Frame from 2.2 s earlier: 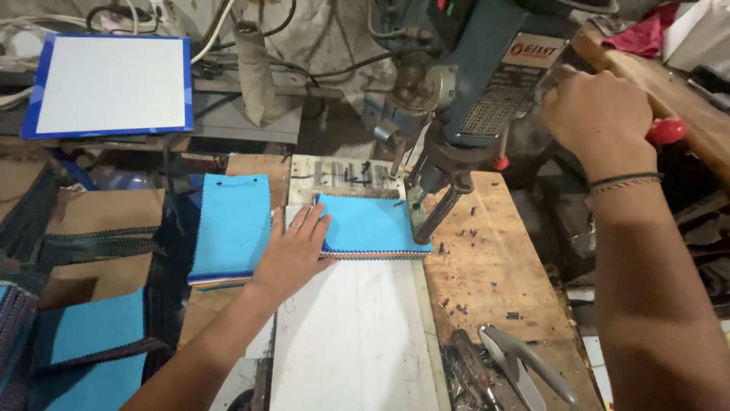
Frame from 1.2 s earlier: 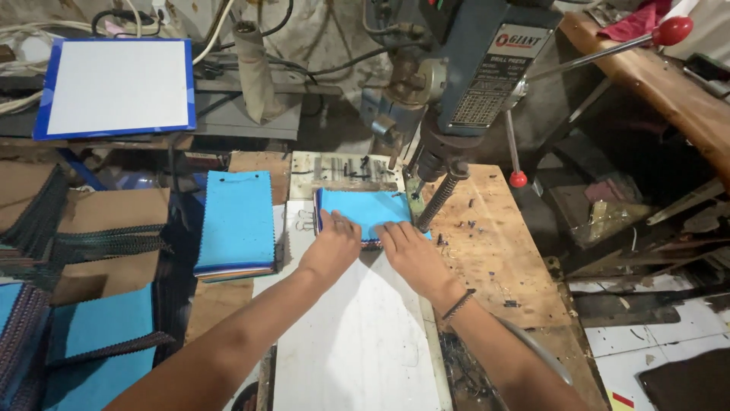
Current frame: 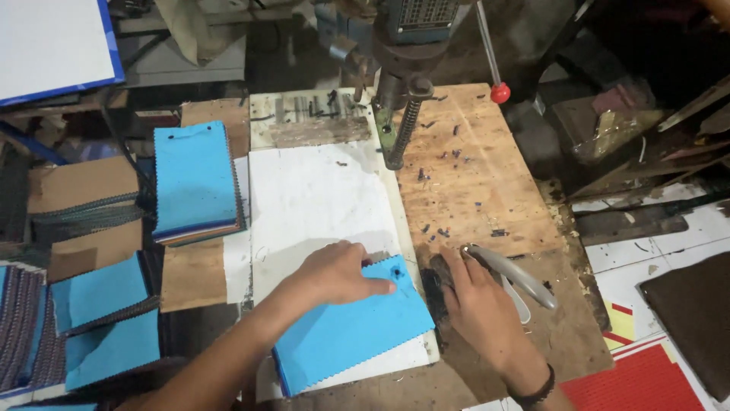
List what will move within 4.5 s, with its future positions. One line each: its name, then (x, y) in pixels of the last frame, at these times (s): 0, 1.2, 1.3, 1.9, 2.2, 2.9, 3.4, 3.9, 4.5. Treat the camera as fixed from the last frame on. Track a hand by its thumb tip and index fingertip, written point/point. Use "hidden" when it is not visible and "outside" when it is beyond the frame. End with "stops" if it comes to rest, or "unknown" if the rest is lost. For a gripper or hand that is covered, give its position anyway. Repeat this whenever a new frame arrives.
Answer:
dark-handled screwdriver: (441, 276) (439, 324) (432, 320) (419, 316) (423, 311) (428, 306) (438, 312) (486, 285) (453, 276)
left hand: (396, 289)/(360, 280) (401, 291)/(389, 291) (400, 290)/(390, 290) (398, 284)/(397, 281) (398, 277)/(383, 255) (406, 277)/(388, 249) (399, 276)/(385, 250) (396, 285)/(386, 254) (394, 284)/(393, 248)
right hand: (448, 288)/(444, 250) (436, 340)/(450, 319) (432, 339)/(434, 316) (429, 353)/(416, 333) (411, 335)/(425, 317) (420, 329)/(424, 317) (437, 352)/(430, 320) (468, 295)/(482, 244) (404, 274)/(393, 237)

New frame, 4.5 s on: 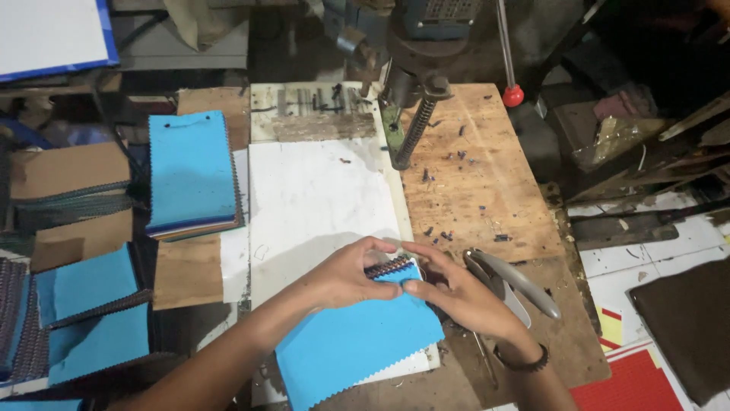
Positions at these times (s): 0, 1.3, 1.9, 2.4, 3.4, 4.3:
blue fabric swatch stack: (359, 335) (333, 241) (356, 197) (360, 172) (347, 159) (346, 162)
left hand: (398, 291)/(397, 253) (329, 223)/(303, 218) (335, 174)/(312, 173) (301, 159)/(281, 145) (287, 135)/(263, 110) (296, 200)/(296, 176)
right hand: (411, 283)/(398, 243) (359, 193)/(367, 175) (396, 170)/(402, 158) (409, 153)/(410, 144) (416, 146)/(416, 144) (412, 146)/(412, 147)

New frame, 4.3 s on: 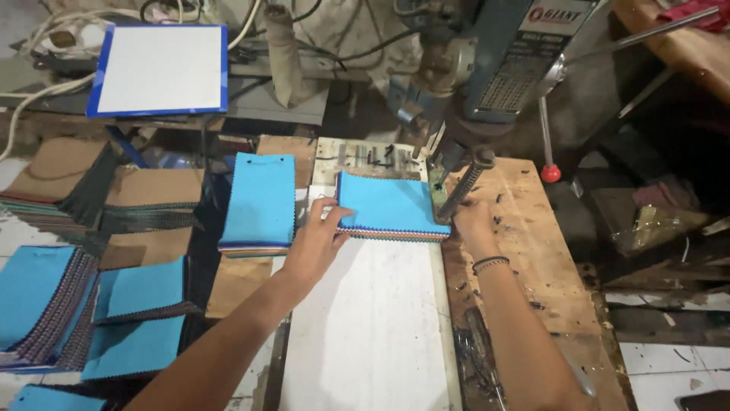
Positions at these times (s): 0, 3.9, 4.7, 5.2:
blue fabric swatch stack: (390, 208) (380, 201) stops
drill press feed handle with red knobs: (593, 55) (564, 42) (561, 39) (587, 54)
left hand: (343, 234)/(347, 213) (376, 239)/(356, 180) (365, 241)/(353, 180) (364, 237)/(353, 179)
right hand: (450, 203)/(450, 204) outside (550, 41)/(550, 10) unknown

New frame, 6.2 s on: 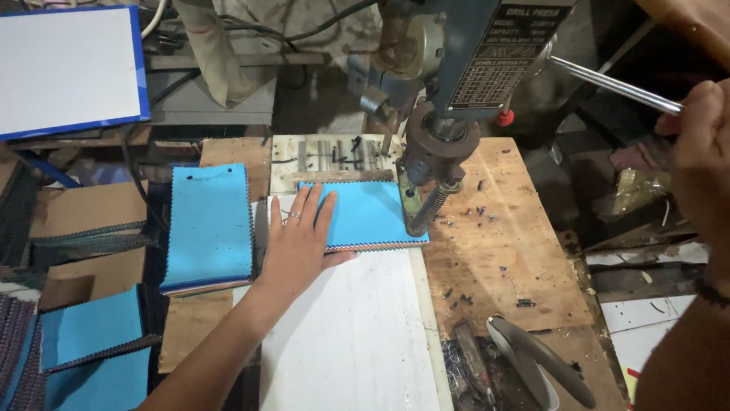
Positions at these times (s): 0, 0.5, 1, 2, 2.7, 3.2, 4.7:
drill press feed handle with red knobs: (610, 83) (581, 78) (582, 99) (557, 101) (551, 99) (548, 110) (536, 108)
right hand: (706, 86)/(679, 125) (585, 57)/(589, 129) (570, 106)/(612, 149) (559, 113)/(563, 142) (552, 114)/(555, 144) (534, 121)/(563, 160) (525, 118)/(541, 151)

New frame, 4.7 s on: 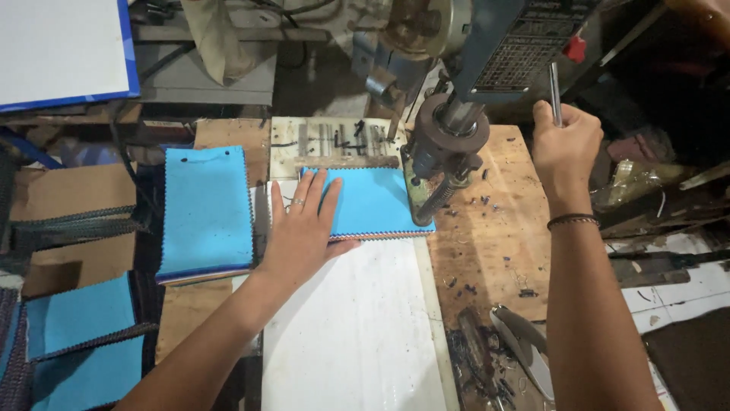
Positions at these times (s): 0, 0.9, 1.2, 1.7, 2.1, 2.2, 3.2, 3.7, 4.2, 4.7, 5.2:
right hand: (543, 104)/(559, 140) (543, 102)/(554, 137) (542, 101)/(552, 135) (542, 103)/(551, 137) (540, 108)/(531, 135) (542, 109)/(532, 134) (538, 107)/(530, 132) (543, 102)/(548, 135) (542, 95)/(548, 133) (543, 98)/(544, 133) (541, 96)/(541, 132)

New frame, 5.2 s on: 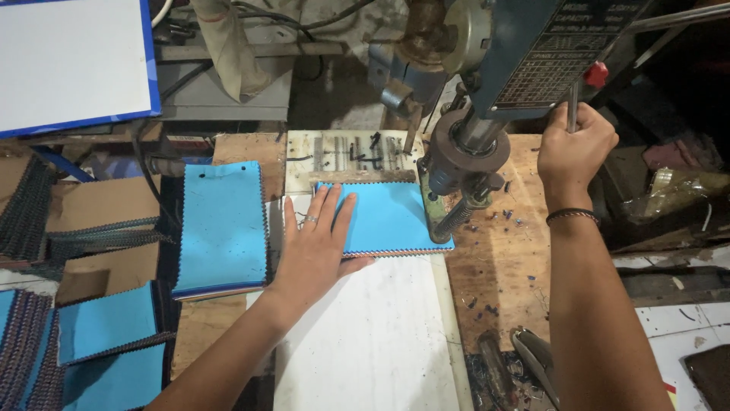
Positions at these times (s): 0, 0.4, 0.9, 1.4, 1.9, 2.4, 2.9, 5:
drill press feed handle with red knobs: (573, 107) (572, 107) (573, 106) (573, 107) (574, 107) (574, 107) (574, 106) (598, 54)
left hand: (373, 262)/(352, 195) (374, 262)/(352, 195) (374, 263)/(352, 194) (371, 263)/(353, 199) (369, 260)/(346, 199) (368, 260)/(346, 199) (369, 259)/(346, 199) (341, 252)/(366, 207)
right hand: (567, 105)/(567, 144) (567, 107)/(573, 143) (568, 105)/(565, 143) (566, 99)/(567, 141) (567, 100)/(563, 139) (568, 100)/(561, 138) (571, 100)/(567, 136) (635, 29)/(657, 25)

